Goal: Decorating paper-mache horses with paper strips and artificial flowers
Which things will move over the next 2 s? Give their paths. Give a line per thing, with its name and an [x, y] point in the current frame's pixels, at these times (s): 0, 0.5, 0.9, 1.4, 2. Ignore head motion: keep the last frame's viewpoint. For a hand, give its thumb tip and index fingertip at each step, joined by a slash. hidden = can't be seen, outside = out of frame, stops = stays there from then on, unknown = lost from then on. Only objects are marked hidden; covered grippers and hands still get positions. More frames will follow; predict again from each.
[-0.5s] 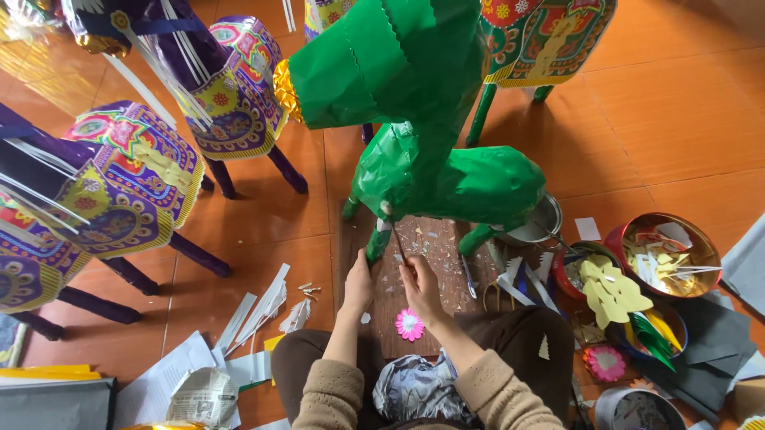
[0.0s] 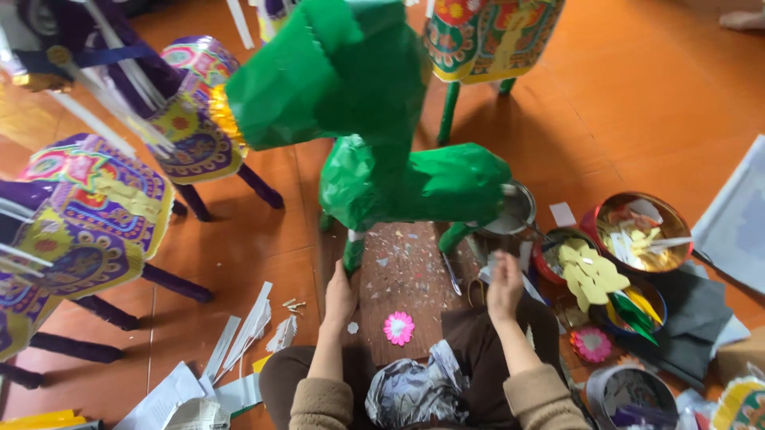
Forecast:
thin glue spreading stick: [494, 259] [533, 219] [503, 245] [466, 182] [514, 228]
left hand: [360, 270]/[350, 262] [359, 270]/[349, 265] [358, 271]/[349, 264] [360, 270]/[350, 265] [304, 306]/[291, 292]
right hand: [499, 261]/[495, 253] [512, 220]/[518, 223] [506, 261]/[505, 260] [479, 229]/[473, 211] [521, 251]/[522, 239]

